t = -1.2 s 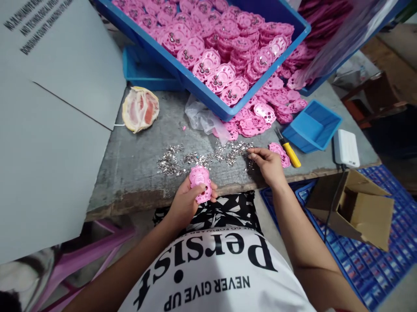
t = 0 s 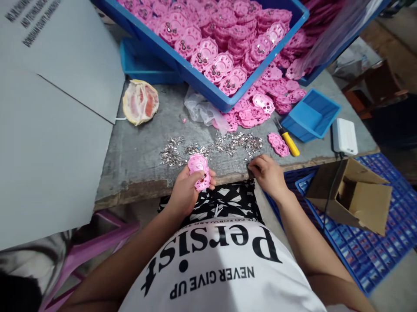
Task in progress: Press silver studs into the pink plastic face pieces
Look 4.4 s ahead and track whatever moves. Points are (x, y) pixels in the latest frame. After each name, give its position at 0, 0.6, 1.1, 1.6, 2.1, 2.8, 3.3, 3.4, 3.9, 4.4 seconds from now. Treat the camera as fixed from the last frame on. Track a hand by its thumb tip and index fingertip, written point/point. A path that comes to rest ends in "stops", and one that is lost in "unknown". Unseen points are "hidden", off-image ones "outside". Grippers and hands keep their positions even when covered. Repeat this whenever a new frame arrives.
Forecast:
pink plastic face piece: (199, 172) (200, 166) (191, 169) (195, 155) (192, 154) (183, 150) (197, 156) (202, 157) (205, 162) (206, 164)
small silver stud: hidden hidden hidden hidden hidden hidden (223, 158) (221, 160) (219, 170) (218, 169)
left hand: (208, 172)/(206, 166) (175, 152)/(208, 153) (165, 155)/(199, 158) (172, 144)/(201, 145) (168, 138)/(197, 142) (160, 136)/(192, 140) (214, 163)/(204, 155) (218, 165)/(208, 156) (222, 169)/(210, 161) (206, 161)/(210, 148)
right hand: (251, 166)/(249, 168) (241, 153)/(240, 153) (242, 149)/(239, 146) (222, 153)/(220, 154) (226, 155)/(223, 154) (221, 158)/(219, 158) (223, 156)/(227, 162) (223, 159)/(225, 164) (221, 168)/(222, 173) (219, 168)/(221, 171)

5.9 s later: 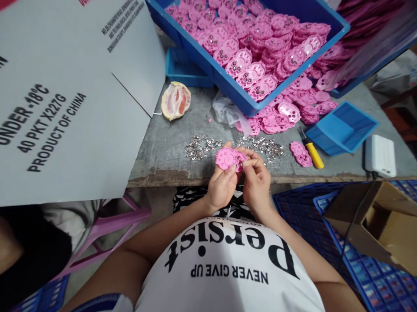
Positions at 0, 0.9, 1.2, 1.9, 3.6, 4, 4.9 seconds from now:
pink plastic face piece: (231, 160) (231, 159) (230, 157) (227, 125) hidden hidden hidden
small clear plastic bag: (229, 112) (229, 112) (229, 112) (229, 112) (229, 112) (229, 112) (216, 99)
left hand: (238, 163)/(231, 142) (238, 162)/(228, 139) (237, 160)/(224, 138) (239, 129)/(232, 119) (290, 8)/outside (287, 16)/outside (214, 108)/(208, 109)
right hand: (244, 162)/(242, 169) (243, 160)/(241, 168) (241, 159)/(239, 165) (274, 160)/(272, 159) unknown

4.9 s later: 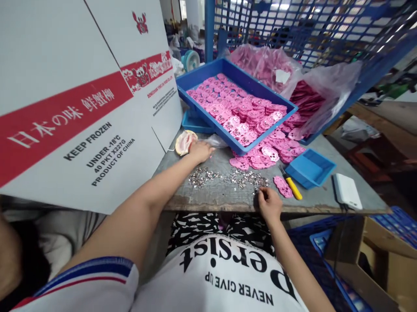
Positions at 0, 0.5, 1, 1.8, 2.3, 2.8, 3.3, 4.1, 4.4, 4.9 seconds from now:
right hand: (260, 191)/(258, 190) (258, 192)/(255, 190) (258, 190)/(255, 188) (259, 191)/(256, 188) (260, 191)/(257, 189) (261, 192)/(258, 191) (262, 191)/(261, 189) (266, 193)/(265, 193) (280, 188)/(282, 185) (282, 189)/(283, 189)

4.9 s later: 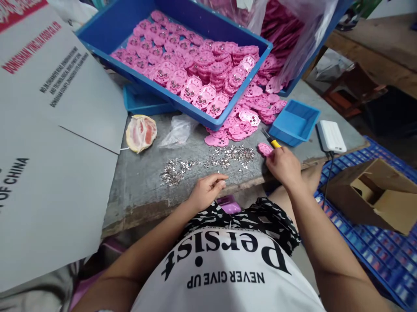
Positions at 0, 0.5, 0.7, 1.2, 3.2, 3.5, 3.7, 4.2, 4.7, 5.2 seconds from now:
pink plastic face piece: (267, 151) (269, 150) (237, 168) (225, 175) (234, 174) (233, 175) (232, 175) (221, 173) stops
left hand: (224, 182)/(228, 178) (238, 187)/(239, 175) (247, 177)/(241, 161) (229, 173)/(228, 172) (227, 164)/(237, 165) (224, 165)/(237, 169) (223, 165)/(236, 167) (230, 175)/(224, 168) (228, 178)/(222, 169) (228, 178)/(222, 170)
right hand: (270, 156)/(271, 155) (276, 157)/(272, 157) (244, 181)/(241, 180) (249, 167)/(247, 168) (236, 177)/(240, 183) (235, 178)/(238, 183) (235, 178)/(238, 185) (253, 165)/(253, 162) (249, 167)/(246, 168) (249, 169)/(246, 169)

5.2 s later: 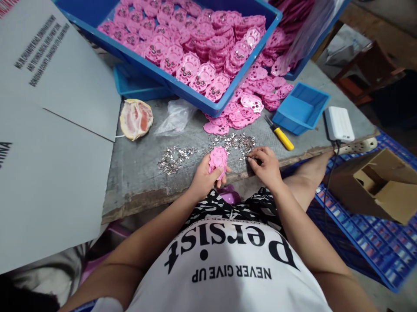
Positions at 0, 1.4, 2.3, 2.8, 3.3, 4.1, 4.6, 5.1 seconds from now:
pink plastic face piece: (218, 163) (218, 158) (220, 165) (228, 160) (224, 166) (226, 169) (220, 164) (205, 164)
small silver stud: hidden (233, 167) (232, 172) (238, 161) (237, 166) (235, 166) (233, 163) hidden
left hand: (227, 166)/(221, 159) (235, 167)/(221, 155) (236, 172)/(226, 162) (223, 157)/(235, 152) (234, 179)/(223, 156) (237, 180)/(227, 161) (227, 174)/(216, 149) (211, 168)/(205, 145)
right hand: (249, 158)/(246, 158) (234, 165)/(239, 169) (233, 171)/(234, 174) (241, 161)/(241, 167) (237, 164)/(237, 172) (234, 165)/(235, 172) (234, 163)/(235, 165) (228, 159)/(232, 164)

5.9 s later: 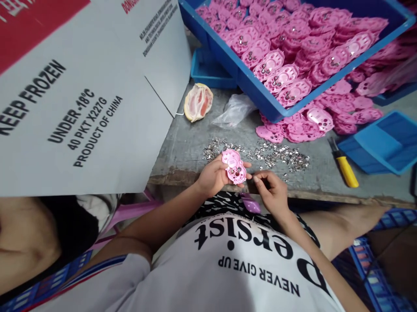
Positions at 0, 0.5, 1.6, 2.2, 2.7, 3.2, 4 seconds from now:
pink plastic face piece: (234, 166) (237, 164) (237, 167) (204, 154) (216, 134) (234, 140) (229, 138)
left hand: (230, 166)/(240, 153) (243, 172)/(242, 156) (242, 178)/(246, 165) (215, 157)/(215, 152) (220, 138)/(216, 131) (238, 144)/(238, 135) (233, 143)/(233, 138)
right hand: (255, 178)/(255, 182) (256, 179)/(255, 182) (262, 145)/(260, 144) (253, 160)/(250, 160) (246, 159)/(246, 160) (251, 161)/(252, 159) (251, 156)/(251, 154)

